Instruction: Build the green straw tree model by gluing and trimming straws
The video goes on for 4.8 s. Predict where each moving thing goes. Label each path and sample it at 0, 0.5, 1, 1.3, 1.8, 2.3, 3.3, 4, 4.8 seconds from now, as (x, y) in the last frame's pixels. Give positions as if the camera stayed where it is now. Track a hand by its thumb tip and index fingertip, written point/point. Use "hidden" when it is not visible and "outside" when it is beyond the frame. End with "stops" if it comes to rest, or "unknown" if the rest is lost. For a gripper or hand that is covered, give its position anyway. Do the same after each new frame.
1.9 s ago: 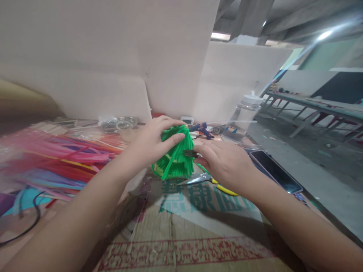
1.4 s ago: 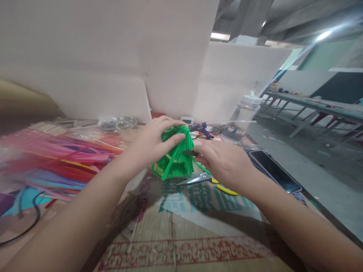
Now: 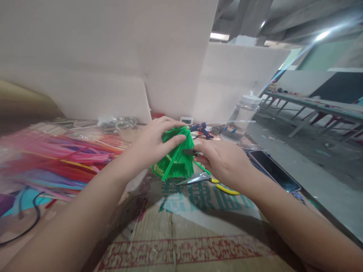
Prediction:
small dark metal snips: (190, 153) (195, 147) (197, 145) (198, 144) (200, 144) (199, 143) (197, 144) stops
left hand: (185, 136)/(186, 128) (184, 135)/(186, 127) (187, 136)/(188, 128) (187, 136)/(189, 129) (187, 138)/(191, 130) (178, 131)/(184, 125) (180, 135)/(190, 127) (179, 133)/(188, 130) (179, 136)/(191, 132)
right hand: (194, 157)/(193, 151) (199, 153)/(197, 147) (202, 151)/(202, 145) (201, 151)/(200, 143) (202, 149)/(201, 143) (202, 148)/(202, 140) (200, 150)/(199, 146) stops

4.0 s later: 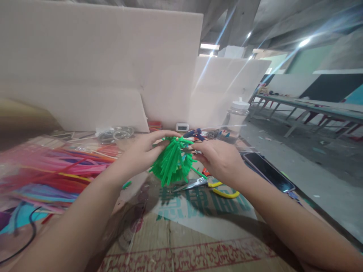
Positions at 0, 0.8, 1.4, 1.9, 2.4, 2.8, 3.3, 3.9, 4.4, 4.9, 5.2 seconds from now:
left hand: (172, 141)/(181, 137) (172, 144)/(183, 139) (173, 145)/(185, 139) (175, 145)/(185, 140) (176, 146)/(183, 138) (178, 148)/(187, 140) (178, 148)/(187, 140) (179, 150)/(189, 142) (179, 149)/(188, 141) stops

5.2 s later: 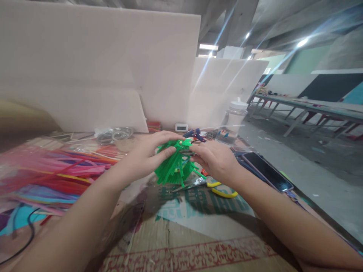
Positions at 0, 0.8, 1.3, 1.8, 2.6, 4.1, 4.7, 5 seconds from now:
green straw tree model: (174, 162) (174, 163) (174, 163) (174, 163) (165, 162) stops
small dark metal snips: (189, 153) (189, 152) (189, 151) (189, 152) (184, 157) (183, 161) (182, 161) (187, 154)
left hand: (178, 149)/(185, 140) (177, 148)/(184, 140) (178, 149)/(186, 140) (177, 148)/(185, 139) (171, 138)/(172, 135) stops
right hand: (192, 158)/(189, 152) (193, 155)/(191, 150) (193, 155)/(191, 151) (193, 156)/(191, 150) (188, 161)/(186, 155) (186, 166)/(183, 158) (184, 166)/(182, 160) (187, 162)/(184, 157)

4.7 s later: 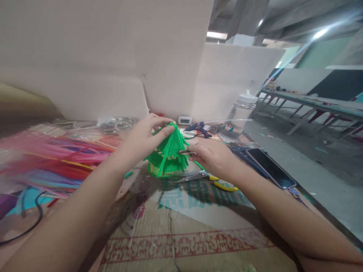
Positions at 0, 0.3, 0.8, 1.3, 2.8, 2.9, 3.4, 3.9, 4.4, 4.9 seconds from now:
green straw tree model: (168, 152) (168, 152) (169, 152) (169, 152) (170, 154) (170, 154) (170, 154) (168, 151) (172, 146) (173, 146)
small dark metal snips: (187, 153) (191, 146) (190, 148) (190, 148) (186, 151) (187, 150) (186, 151) (187, 146) (194, 138) (188, 146)
left hand: (175, 126)/(175, 126) (174, 127)/(175, 125) (175, 127)/(176, 125) (175, 127)/(176, 126) (178, 129)/(179, 126) (178, 129)/(179, 126) (178, 129)/(178, 126) (177, 129)/(175, 124) (172, 131)/(176, 118) (170, 132)/(176, 120)
right hand: (188, 158)/(186, 152) (192, 153)/(188, 149) (191, 153)/(188, 147) (192, 152)/(189, 147) (191, 155)/(187, 152) (191, 155)/(187, 151) (190, 157)/(187, 152) (190, 153)/(188, 144) (195, 146)/(194, 135) (192, 150)/(190, 143)

